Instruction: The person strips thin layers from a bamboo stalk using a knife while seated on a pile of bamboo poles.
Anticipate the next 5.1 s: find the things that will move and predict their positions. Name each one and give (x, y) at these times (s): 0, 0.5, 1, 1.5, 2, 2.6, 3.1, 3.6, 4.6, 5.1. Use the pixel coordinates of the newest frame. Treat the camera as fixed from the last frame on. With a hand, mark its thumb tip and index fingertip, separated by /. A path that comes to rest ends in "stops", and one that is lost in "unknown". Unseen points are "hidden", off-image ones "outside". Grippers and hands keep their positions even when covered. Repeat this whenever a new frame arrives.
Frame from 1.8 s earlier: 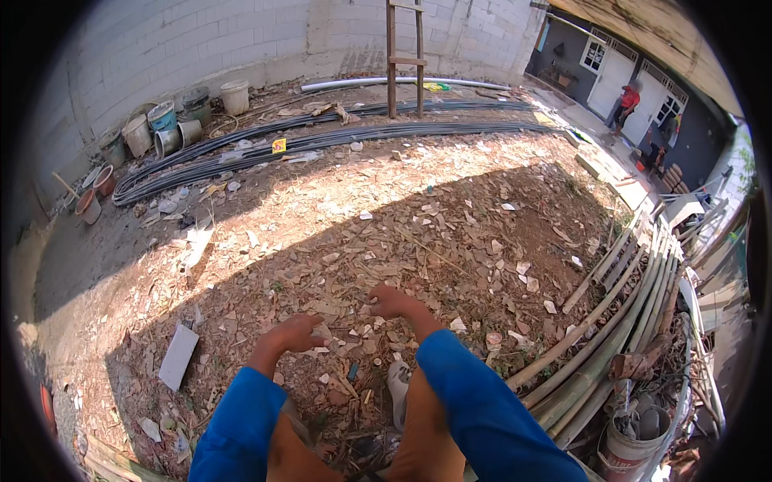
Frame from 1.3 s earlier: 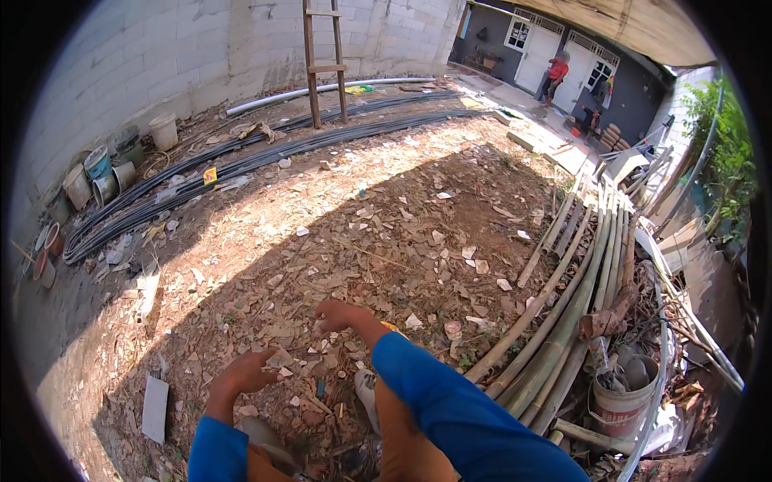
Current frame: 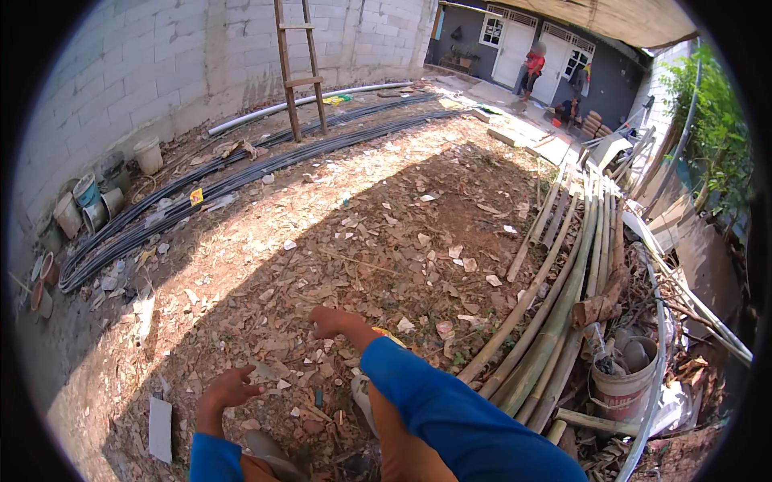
left hand: (266, 391)/(252, 367) (263, 391)/(251, 368) (239, 392)/(230, 370) (240, 398)/(231, 378) (249, 397)/(237, 373) (239, 401)/(226, 379) stops
right hand: (313, 339)/(312, 322) (316, 338)/(316, 329) (318, 342)/(312, 324) (320, 339)/(318, 330) (321, 336)/(318, 325) (313, 333)/(310, 326) (319, 339)/(314, 332) (316, 340)/(319, 332) (326, 332)/(316, 327) (329, 330)/(313, 330)

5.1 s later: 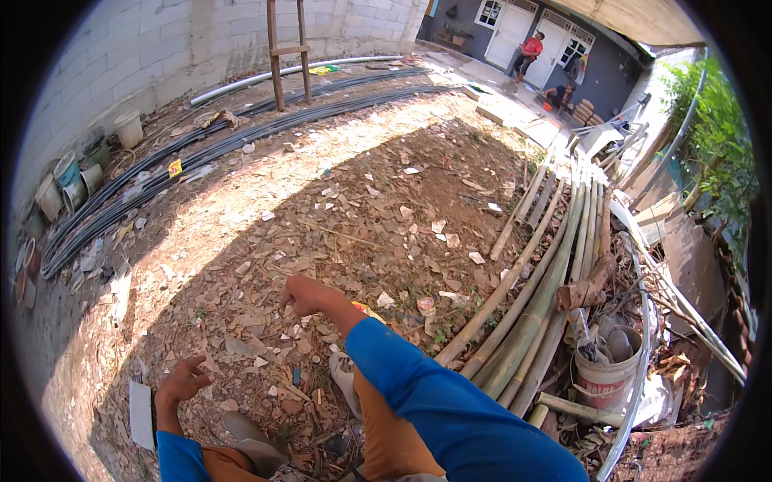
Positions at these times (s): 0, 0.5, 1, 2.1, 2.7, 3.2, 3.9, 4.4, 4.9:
right hand: (300, 307)/(283, 306) (287, 304)/(283, 300) (264, 329)/(264, 325) (283, 343)/(282, 334) (285, 341)/(283, 333) (281, 349)/(280, 333) stops

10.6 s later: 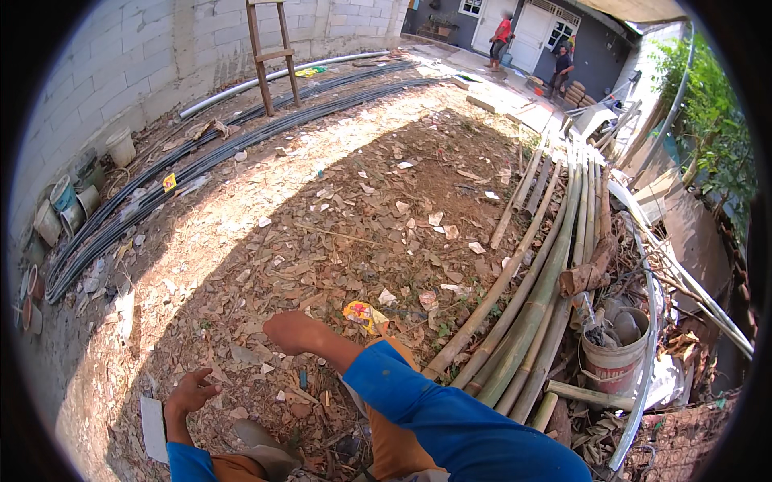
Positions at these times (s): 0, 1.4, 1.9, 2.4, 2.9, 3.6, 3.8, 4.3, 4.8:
right hand: (289, 342)/(284, 338) (283, 334)/(280, 333) (275, 332)/(271, 326) (265, 332)/(265, 321) (264, 334)/(264, 319) (276, 331)/(268, 323) (276, 332)/(268, 324) (276, 332)/(269, 324) (263, 324)/(265, 316)

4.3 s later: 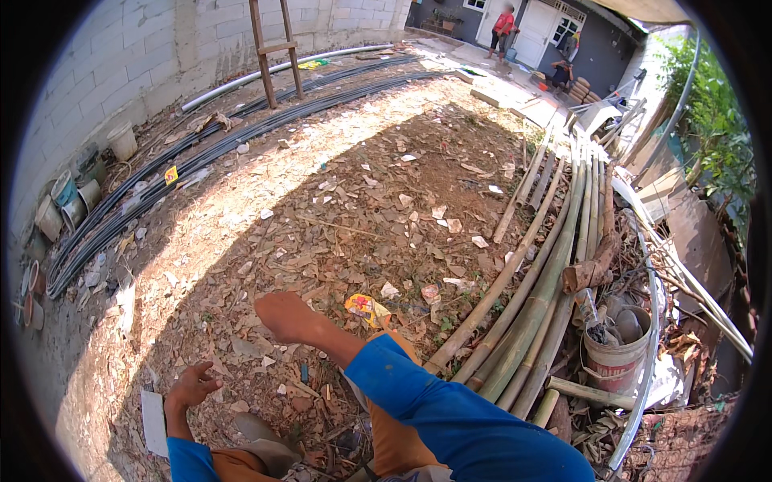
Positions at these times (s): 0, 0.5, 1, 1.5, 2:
left hand: (221, 386)/(208, 363) (221, 386)/(209, 365) (218, 369)/(205, 349) (208, 326)/(235, 313) (239, 342)/(238, 331)
right hand: (277, 325)/(270, 316) (264, 317)/(266, 309) (248, 309)/(258, 313) (249, 284)/(240, 320) (239, 307)/(237, 325)

